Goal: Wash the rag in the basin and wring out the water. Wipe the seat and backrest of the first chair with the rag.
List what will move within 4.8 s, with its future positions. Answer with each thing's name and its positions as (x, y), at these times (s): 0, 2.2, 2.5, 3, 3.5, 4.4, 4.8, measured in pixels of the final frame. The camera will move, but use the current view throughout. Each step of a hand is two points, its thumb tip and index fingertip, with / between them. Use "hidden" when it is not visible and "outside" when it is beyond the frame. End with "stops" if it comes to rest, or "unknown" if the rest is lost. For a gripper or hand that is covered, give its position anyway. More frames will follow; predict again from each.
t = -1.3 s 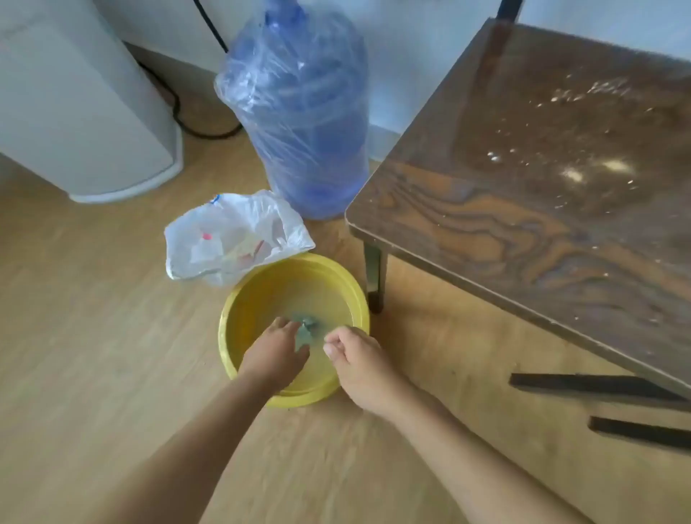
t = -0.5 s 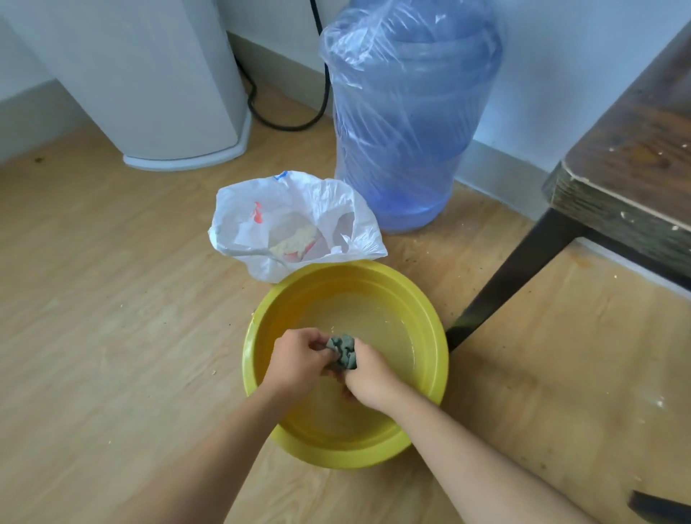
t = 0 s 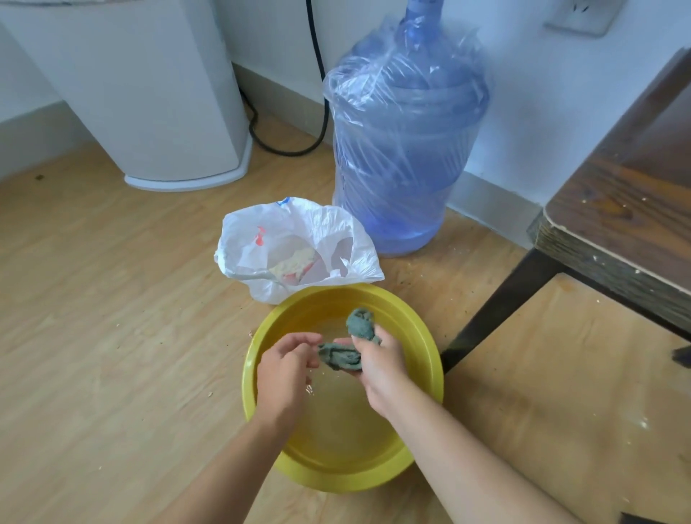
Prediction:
green rag: (350, 342) outside outside outside outside outside outside
left hand: (311, 357)/(326, 340) (582, 87)/(558, 127) (690, 122)/(618, 134) (687, 139)/(618, 122) (598, 137)/(624, 140) outside (620, 168)/(654, 146)
right hand: (352, 337)/(348, 324) outside outside outside (678, 231)/outside outside outside

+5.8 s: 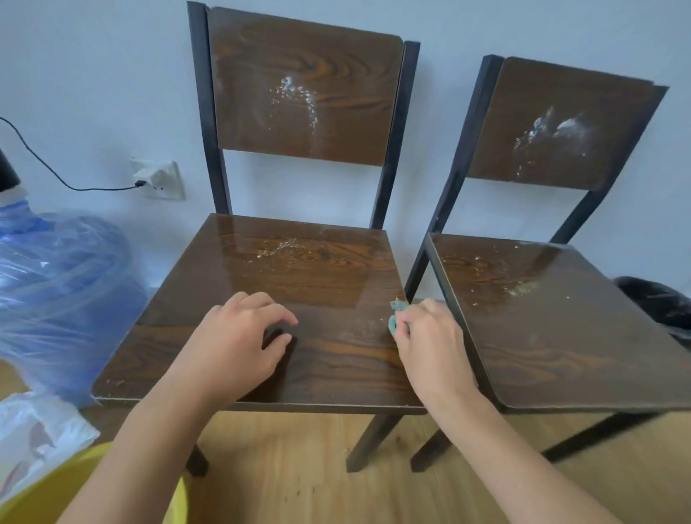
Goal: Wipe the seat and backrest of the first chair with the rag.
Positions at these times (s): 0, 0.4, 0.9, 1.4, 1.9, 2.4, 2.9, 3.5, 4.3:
green rag: (396, 314) (321, 349) (226, 345) (137, 345) (79, 394) (425, 318) (280, 387) (417, 276) (179, 274)
left hand: (290, 330)/(300, 316) (227, 329)/(231, 321) (180, 334)/(184, 336) (99, 334)/(112, 339) (64, 306)/(72, 310) (189, 299)/(187, 307) (221, 320)/(226, 328) (295, 308)/(300, 305) (173, 295)/(167, 288)
right hand: (390, 321)/(398, 312) (321, 366)/(321, 361) (220, 361)/(222, 356) (148, 351)/(142, 358) (99, 380)/(98, 387) (423, 316)/(421, 317) (280, 397)/(278, 402) (421, 271)/(419, 277) (181, 266)/(178, 268)

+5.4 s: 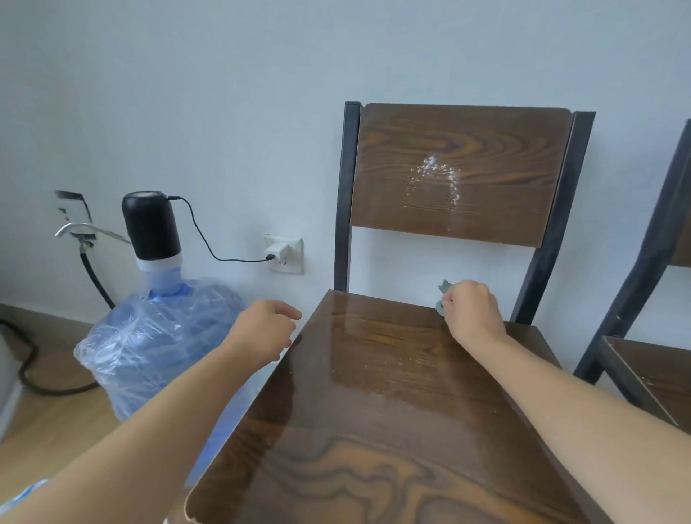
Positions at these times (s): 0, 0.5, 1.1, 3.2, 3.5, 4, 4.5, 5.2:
green rag: (444, 298) (301, 351) outside (636, 486) outside (346, 378) (357, 442) outside
left hand: (280, 324)/(300, 318) (247, 302)/(257, 324) (198, 383)/(248, 378) (414, 379)/(412, 370) (351, 377)/(356, 373) (234, 329)/(253, 336) (234, 348)/(250, 356) (357, 366)/(369, 362)
right hand: (447, 300)/(447, 303) (299, 343)/(293, 348) outside (628, 486)/(608, 478) outside (338, 373)/(329, 373) (343, 443)/(330, 443) outside

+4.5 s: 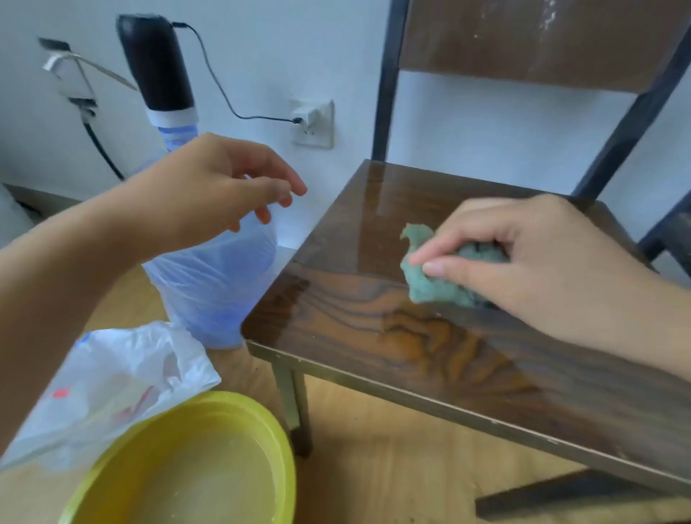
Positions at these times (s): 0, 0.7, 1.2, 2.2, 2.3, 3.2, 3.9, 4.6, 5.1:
green rag: (443, 270) (614, 422) (611, 252) (634, 412) (685, 475) outside (629, 383) (498, 303) (518, 281)
left hand: (287, 187)/(306, 195) (426, 213)/(441, 208) (475, 233)/(487, 238) (461, 246)/(451, 229) (460, 248)/(458, 231) (551, 308)/(560, 298) (451, 274)/(464, 280) (477, 218)/(469, 219) (449, 160)/(440, 162)
right hand: (425, 272)/(411, 272) (593, 410)/(579, 411) (607, 239)/(590, 233) (618, 407)/(591, 406) (666, 465)/(647, 482) outside (617, 373)/(585, 364) (494, 281)/(467, 269) (528, 249)/(498, 233)

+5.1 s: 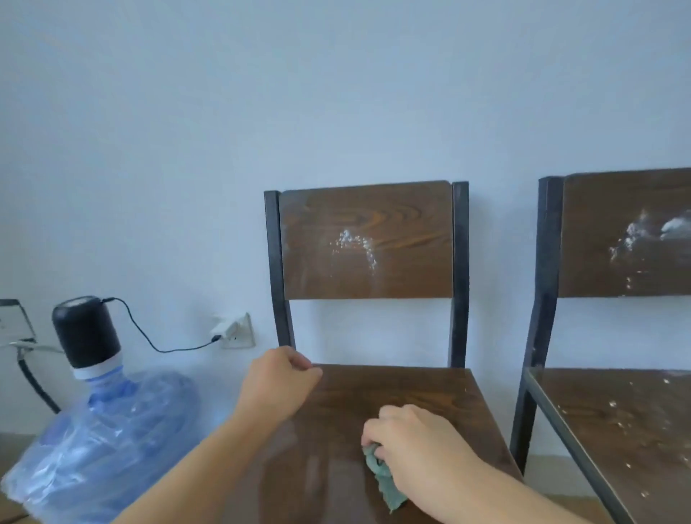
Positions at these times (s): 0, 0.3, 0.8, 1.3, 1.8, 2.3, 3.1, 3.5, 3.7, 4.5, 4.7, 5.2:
green rag: (382, 475) (371, 397) (350, 274) (357, 205) (308, 231) (300, 266) (398, 239) (366, 308) (386, 355) (274, 366) (204, 418) (457, 396)
left hand: (316, 366)/(311, 367) (260, 250)/(240, 251) (275, 249)/(273, 259) (279, 247)/(283, 255) (278, 255)/(287, 261) (276, 261)/(286, 265) (276, 258)/(286, 261) (277, 256)/(286, 259) (275, 259)/(284, 263) (208, 365)/(210, 376) (191, 380)/(195, 396) (239, 389)/(238, 403)
right hand: (384, 441)/(361, 428) (420, 315)/(396, 302) (383, 287)/(363, 287) (370, 212)/(361, 205) (322, 231)/(313, 231) (326, 270)/(309, 267) (408, 242)/(401, 241) (384, 312)/(373, 311) (392, 351)/(384, 349) (281, 365)/(279, 356) (222, 406)/(214, 399) (460, 396)/(453, 393)

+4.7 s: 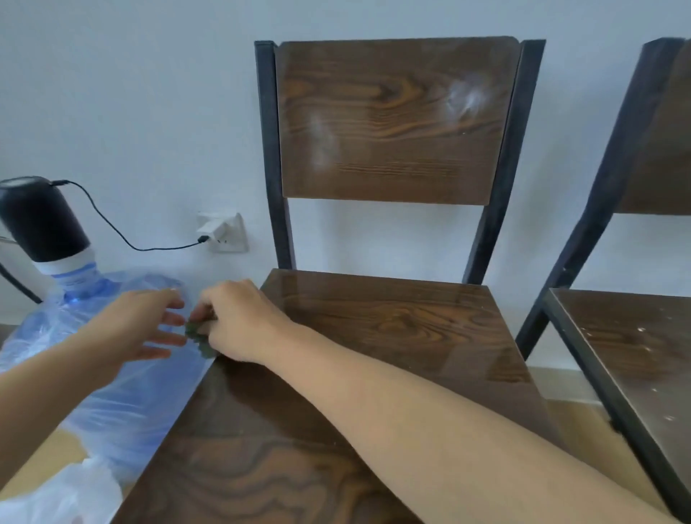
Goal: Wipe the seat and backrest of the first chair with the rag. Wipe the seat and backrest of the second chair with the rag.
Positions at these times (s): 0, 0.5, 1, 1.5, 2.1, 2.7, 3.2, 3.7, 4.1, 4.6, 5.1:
green rag: (201, 335) (486, 328) (341, 386) (186, 454) (669, 436) outside outside (613, 376) outside outside outside
left hand: (182, 294)/(189, 311) (239, 306)/(238, 321) (216, 311)/(223, 315) (187, 315)/(195, 330) (369, 309)/(378, 325) (604, 331)/(580, 305) (593, 330)/(570, 308) (584, 294)/(559, 288) (624, 320)/(612, 327) (637, 338)/(653, 362) (599, 322)/(579, 326)
right hand: (220, 324)/(211, 316) (490, 328)/(482, 324) (350, 394)/(342, 378) (219, 447)/(212, 408) (673, 437)/(658, 390) outside outside (630, 387)/(614, 360) outside outside outside

